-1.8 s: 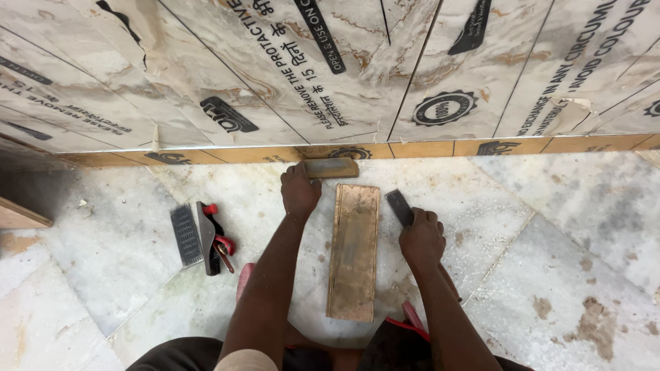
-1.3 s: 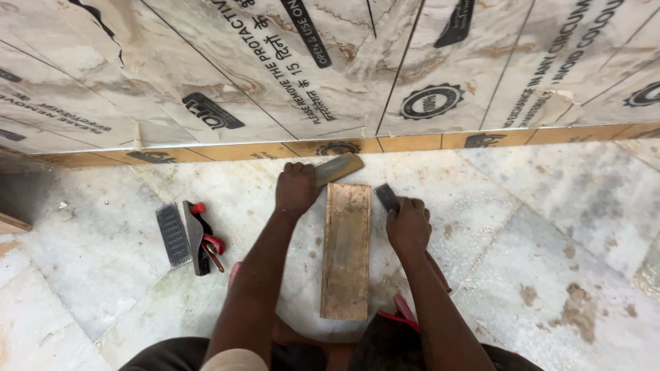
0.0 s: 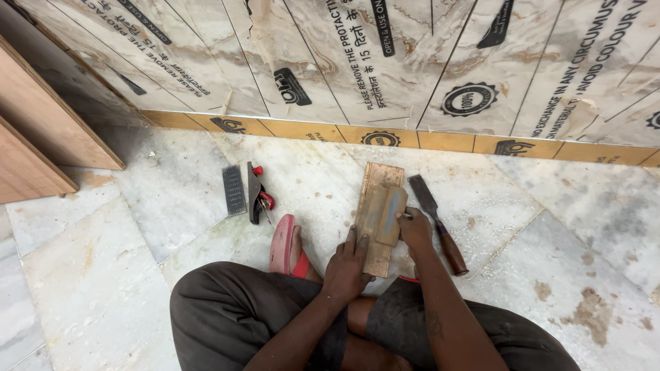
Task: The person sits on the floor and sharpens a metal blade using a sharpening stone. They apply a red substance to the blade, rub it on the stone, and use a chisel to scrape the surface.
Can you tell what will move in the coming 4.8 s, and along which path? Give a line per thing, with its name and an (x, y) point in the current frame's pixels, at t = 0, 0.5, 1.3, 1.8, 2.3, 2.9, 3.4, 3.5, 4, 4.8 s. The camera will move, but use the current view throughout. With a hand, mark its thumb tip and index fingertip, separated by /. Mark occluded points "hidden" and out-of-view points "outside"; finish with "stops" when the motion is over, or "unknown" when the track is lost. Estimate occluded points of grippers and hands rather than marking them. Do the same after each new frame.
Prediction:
grey-brown sharpening stone: (390, 215) (365, 199) (357, 179) (352, 169) (356, 181) (348, 175) (348, 168) (347, 167) (340, 167) (333, 156)
rectangular wooden board: (377, 220) (359, 204) (354, 187) stops
wooden-handled chisel: (438, 225) (438, 225) (438, 225) (438, 225) (438, 225) (442, 225) (428, 211) (428, 204) (416, 216) (415, 216)
left hand: (372, 280)/(363, 236) (362, 261)/(348, 225) (360, 244)/(349, 207) (356, 216)/(352, 198) (360, 204)/(376, 182) (362, 210)/(342, 181) (363, 216)/(355, 183) (366, 217)/(357, 183) (361, 213)/(352, 184) (377, 232)/(368, 199)
right hand: (397, 214)/(400, 211) (374, 220)/(378, 205) (377, 218)/(378, 206) (376, 223)/(375, 199) (397, 206)/(403, 191) (427, 220)/(440, 209) (427, 210)/(431, 200) (425, 202)/(422, 198) (395, 220)/(404, 195) (395, 221)/(399, 197)

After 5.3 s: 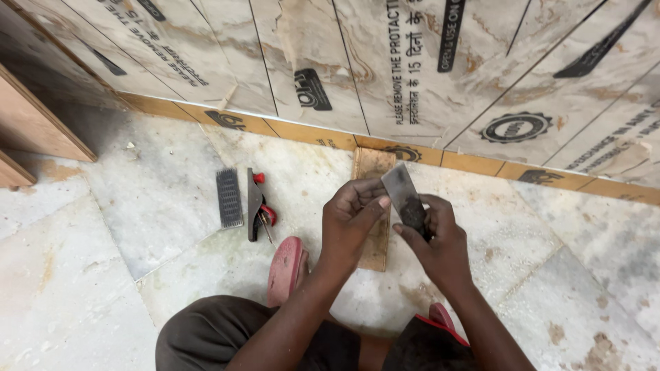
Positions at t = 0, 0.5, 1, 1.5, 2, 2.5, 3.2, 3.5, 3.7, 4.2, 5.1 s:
wooden-handled chisel: (420, 229) (421, 243) (417, 250) (415, 253) (417, 257) (442, 242) (444, 238) (446, 228) (447, 230) (444, 237) (449, 240)
left hand: (383, 202)/(380, 186) (384, 203)/(377, 184) (384, 203)/(384, 188) (379, 201)/(380, 199) (386, 200)/(390, 203) (381, 240)/(383, 215) (363, 249)/(378, 218) (370, 231)/(382, 201) (360, 224)/(374, 196) (362, 228)/(378, 196) (372, 268)/(378, 219)
right hand: (399, 229)/(424, 198) (396, 243)/(425, 210) (392, 255)/(419, 220) (390, 257)/(415, 227) (420, 243)/(416, 236) (406, 231)/(403, 207) (402, 234)/(398, 213) (405, 225)/(402, 198) (406, 223)/(406, 197) (408, 227)/(401, 210) (394, 237)/(390, 219)

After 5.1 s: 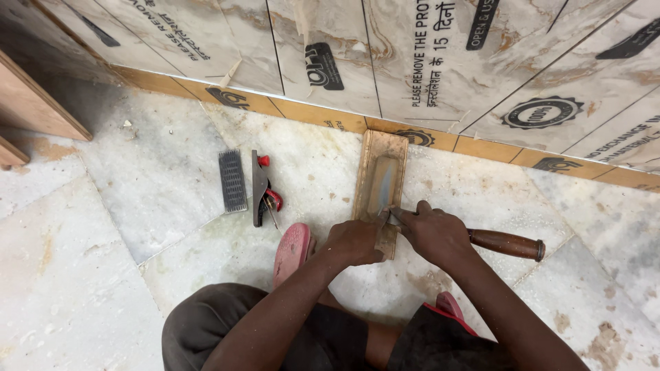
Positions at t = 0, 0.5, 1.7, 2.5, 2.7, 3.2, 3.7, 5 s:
rectangular wooden board: (378, 193) (378, 193) (378, 193) (435, 240) (425, 224) (392, 193) (379, 189) (379, 189)
wooden-handled chisel: (459, 234) (459, 228) (566, 326) (564, 326) (557, 302) (563, 308) (539, 308) (488, 279)
left hand: (378, 260)/(383, 210) (374, 247)/(385, 209) (385, 271)/(379, 237) (432, 264)/(424, 227) (412, 254)/(415, 231) (423, 255)/(424, 246) (434, 239)/(404, 230) (359, 219)/(358, 203)
right hand: (401, 230)/(396, 210) (404, 219)/(396, 204) (489, 283)/(494, 247) (471, 291)/(470, 249) (481, 262)/(488, 227) (514, 256)/(525, 229) (488, 262)/(500, 237) (431, 253)/(435, 228)

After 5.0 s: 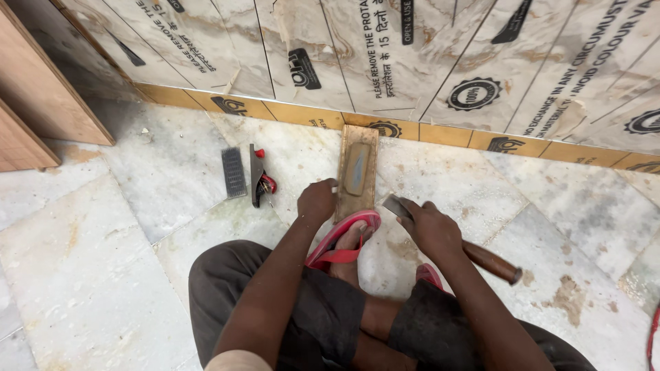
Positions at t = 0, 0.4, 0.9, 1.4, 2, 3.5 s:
wooden-handled chisel: (449, 238) (416, 190) (418, 193) (419, 189) (422, 199) (420, 175)
left hand: (340, 200)/(340, 187) (346, 214)/(356, 186) (339, 207)/(359, 176) (350, 192)/(363, 176) (340, 218)/(360, 191) (348, 194)/(351, 189)
right hand: (399, 219)/(403, 200) (370, 187)/(369, 176) (371, 186)/(374, 179) (375, 182)/(374, 176) (377, 193)/(373, 181) (375, 170)/(375, 166)

